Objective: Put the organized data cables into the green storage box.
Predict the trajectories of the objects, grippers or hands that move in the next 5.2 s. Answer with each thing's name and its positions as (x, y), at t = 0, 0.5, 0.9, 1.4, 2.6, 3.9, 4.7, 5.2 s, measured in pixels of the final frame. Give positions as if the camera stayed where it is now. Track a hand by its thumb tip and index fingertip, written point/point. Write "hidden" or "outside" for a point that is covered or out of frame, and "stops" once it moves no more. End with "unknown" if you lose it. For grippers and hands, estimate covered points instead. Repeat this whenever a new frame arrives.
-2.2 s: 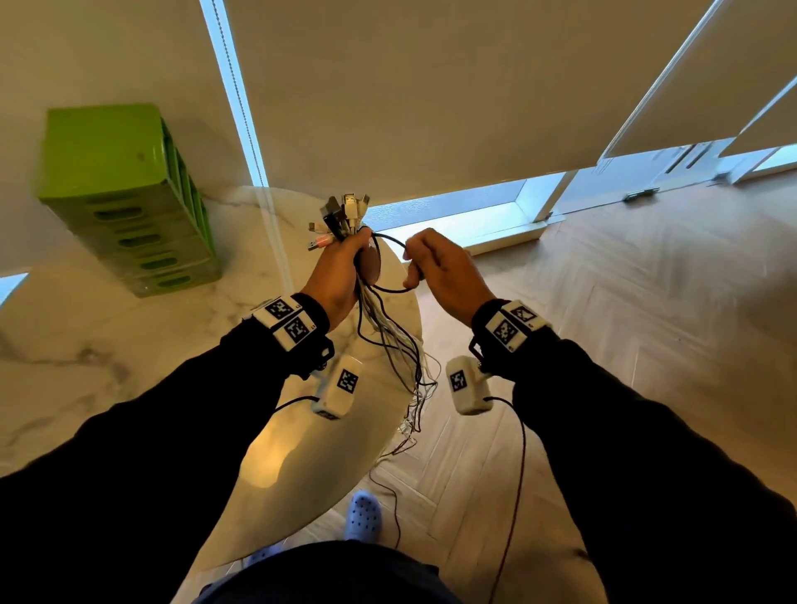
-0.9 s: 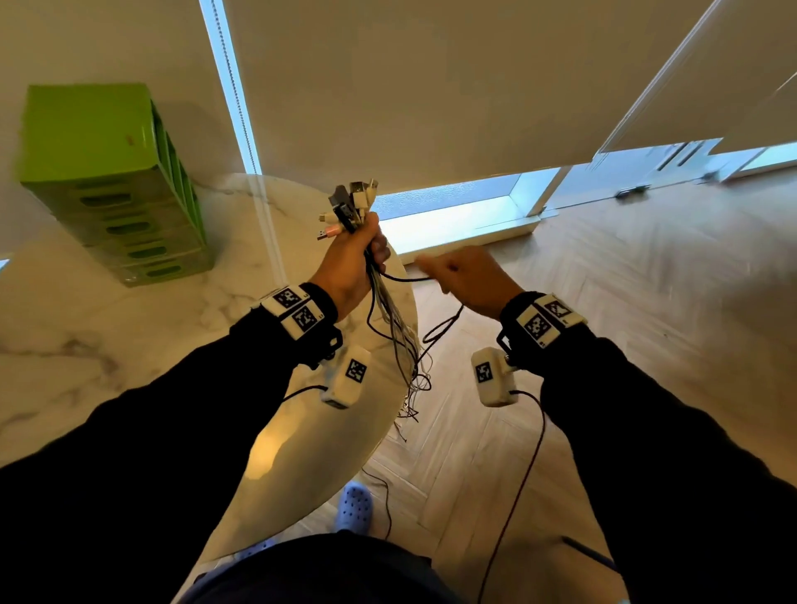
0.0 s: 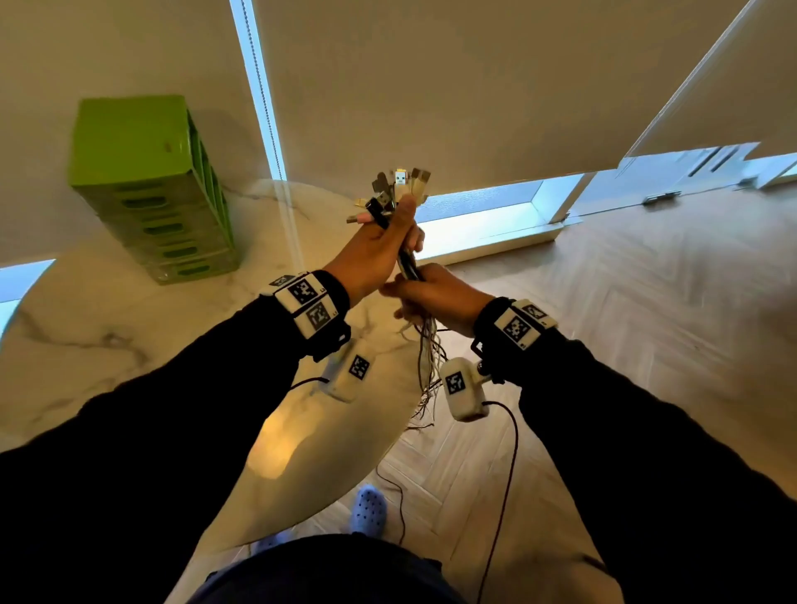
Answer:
bundle of black and white data cables: (413, 284) (461, 282) (562, 278) (554, 298) (84, 407) (175, 321) (150, 327) (166, 305)
left hand: (409, 190)/(418, 246) (476, 320)/(480, 315) (526, 371)/(500, 383) (496, 357)/(478, 306) (34, 374)/(121, 334) (125, 370)/(154, 356) (137, 322)/(145, 318) (103, 332)/(102, 346)
right hand: (384, 294)/(404, 301) (438, 276)/(449, 300) (582, 216)/(617, 234) (547, 243)/(570, 248) (26, 364)/(26, 356) (111, 229)/(119, 242) (77, 317)/(98, 342) (126, 328)/(116, 308)

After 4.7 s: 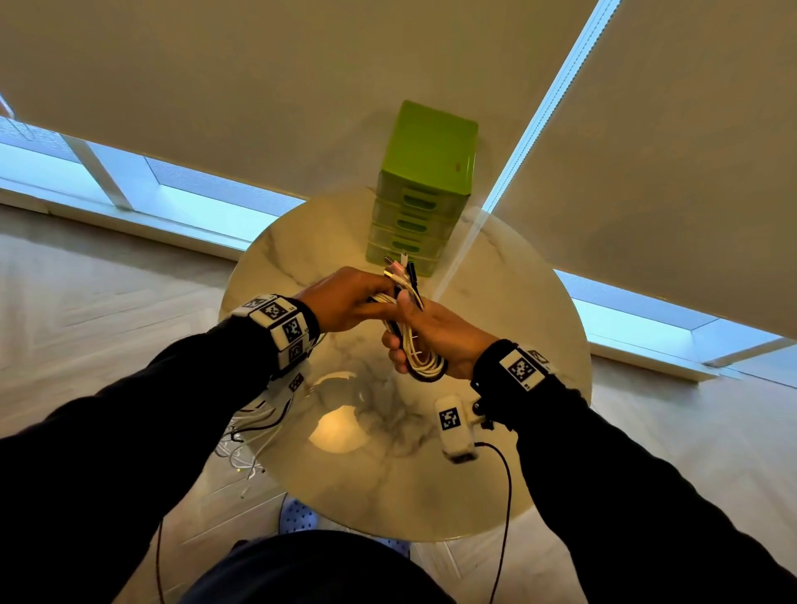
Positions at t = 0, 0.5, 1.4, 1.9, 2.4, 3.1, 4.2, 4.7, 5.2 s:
bundle of black and white data cables: (411, 321) (427, 308) (396, 317) (392, 326) (394, 308) (407, 282) (390, 327) (400, 308) (387, 298)
left hand: (400, 310)/(400, 306) (365, 302)/(361, 312) (372, 287)/(396, 292) (379, 290)/(403, 296) (391, 283)/(388, 264) (408, 375)/(379, 387) (375, 341)/(371, 315) (350, 278)/(354, 268) (363, 272)/(376, 259)
right hand: (388, 295)/(371, 313) (403, 316)/(392, 292) (362, 343)/(375, 321) (359, 357)/(363, 347) (373, 322)/(361, 326) (375, 281)/(391, 298) (379, 358)/(377, 349) (361, 322)/(385, 333) (350, 332)/(363, 298)

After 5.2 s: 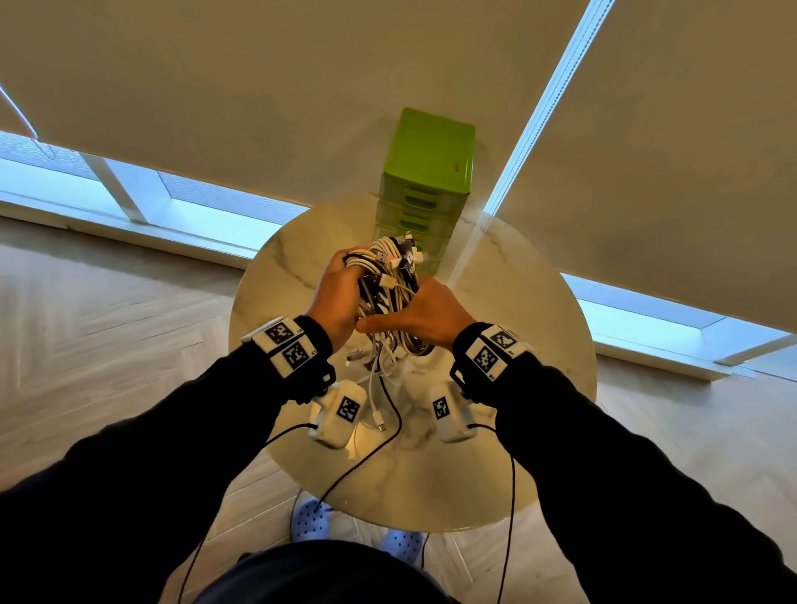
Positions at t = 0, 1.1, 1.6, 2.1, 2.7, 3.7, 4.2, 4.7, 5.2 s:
bundle of black and white data cables: (391, 291) (433, 291) (476, 252) (469, 248) (496, 244) (458, 291) (443, 299) (442, 295) (461, 289)
left hand: (368, 267)/(380, 255) (410, 249)/(423, 226) (444, 289)/(419, 259) (408, 301)/(406, 297) (446, 328)/(434, 326) (430, 250)/(450, 259) (429, 258)/(457, 268) (434, 257)/(455, 267) (426, 299)/(435, 275)
right hand: (356, 323)/(368, 292) (402, 314)/(402, 306) (437, 260)/(446, 261) (430, 249)/(445, 239) (462, 247)/(473, 248) (428, 291)/(424, 287) (410, 329)/(403, 293) (417, 324)/(410, 293) (433, 301)/(431, 289)

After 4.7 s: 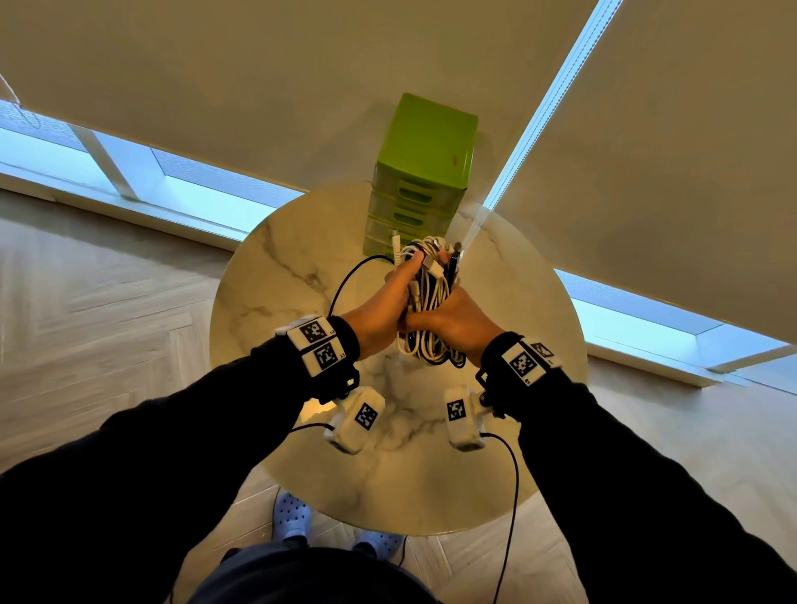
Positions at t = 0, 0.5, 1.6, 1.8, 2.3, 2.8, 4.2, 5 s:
bundle of black and white data cables: (430, 296) (449, 291) (458, 296) (451, 295) (442, 287) (423, 295) (442, 292) (400, 290)
left hand: (423, 257)/(445, 267) (413, 300)/(424, 274) (404, 284)/(419, 282) (405, 261)/(404, 260) (405, 257)/(396, 260) (396, 251)/(413, 248) (380, 292)/(343, 310) (369, 245)/(407, 249)
right hand: (402, 325)/(396, 292) (419, 302)/(419, 289) (430, 319)/(432, 302) (422, 317)/(423, 298) (411, 311)/(409, 283) (392, 324)/(395, 288) (415, 321)/(417, 306) (370, 328)/(386, 277)

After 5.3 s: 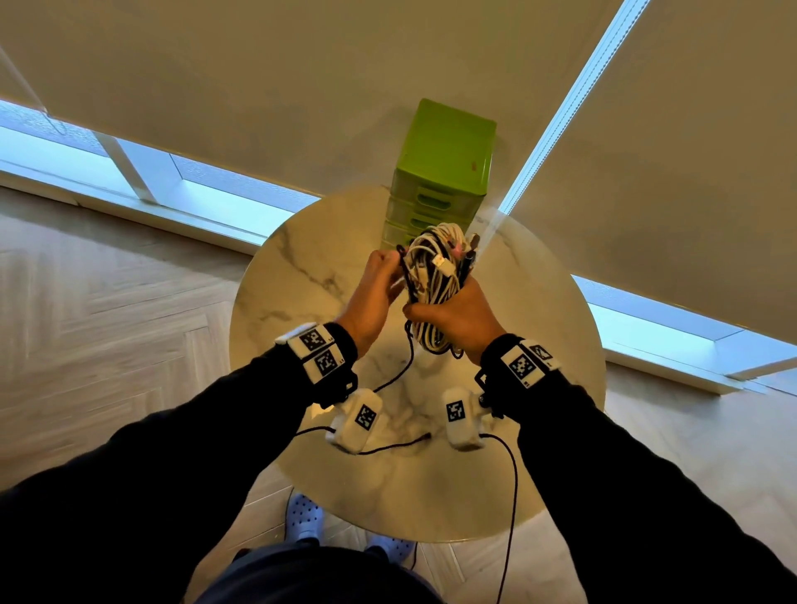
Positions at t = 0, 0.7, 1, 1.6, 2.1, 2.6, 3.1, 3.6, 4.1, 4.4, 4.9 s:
bundle of black and white data cables: (436, 283) (468, 269) (467, 273) (441, 292) (428, 282) (451, 286) (480, 261) (429, 293) (399, 308) (415, 281) (453, 288)
left hand: (394, 255)/(411, 260) (420, 299)/(420, 344) (424, 327)/(398, 338) (387, 262)/(403, 270) (399, 250)/(438, 255) (417, 278)/(412, 257) (429, 333)/(446, 338) (402, 324)/(402, 314) (382, 342)/(394, 330) (402, 313)/(410, 302) (408, 258)/(414, 271)
right hand: (406, 309)/(416, 272) (438, 268)/(433, 276) (436, 291)/(439, 293) (411, 319)/(425, 268) (404, 315)/(422, 260) (421, 311)/(426, 277) (452, 263)/(447, 269) (399, 312)/(406, 282) (377, 346)/(396, 290) (394, 314)/(415, 267) (440, 313)/(447, 277)

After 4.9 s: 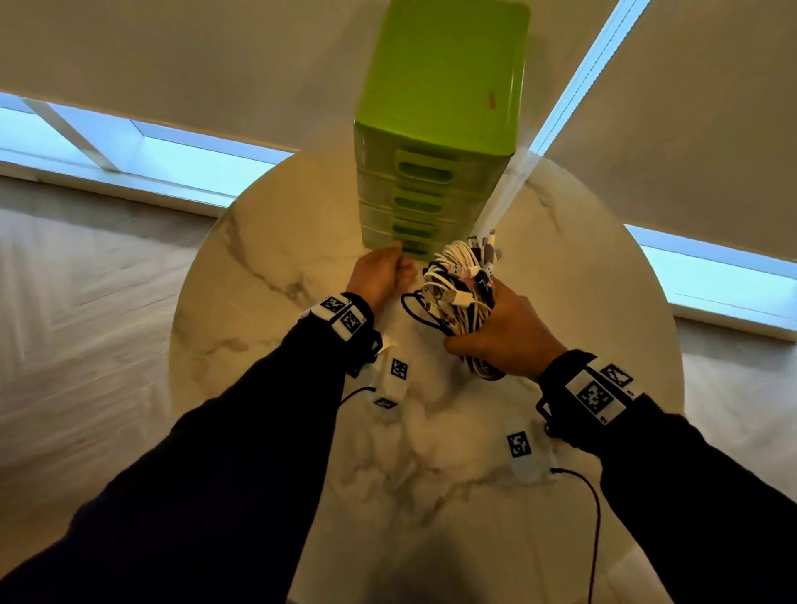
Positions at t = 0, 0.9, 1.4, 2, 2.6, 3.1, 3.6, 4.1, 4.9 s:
bundle of black and white data cables: (463, 301) (464, 348) (437, 331) (393, 292) (387, 292) (394, 300) stops
translucent green plastic drawer: (408, 250) (400, 302) (393, 318) stops
left hand: (399, 249)/(410, 263) (381, 330)/(401, 345) (361, 354)/(356, 370) (354, 343)/(341, 333) (340, 307)/(338, 295) (415, 267)/(404, 255) (419, 270)/(417, 259) (388, 302)/(398, 259) (394, 311)/(412, 269)
right hand: (445, 343)/(455, 282) (440, 390)/(450, 330) (401, 363)/(433, 309) (353, 297)/(396, 288) (397, 267)/(433, 271) (414, 274)/(410, 298) (415, 298)/(433, 264) (396, 295)/(426, 271) (409, 288)/(430, 258)

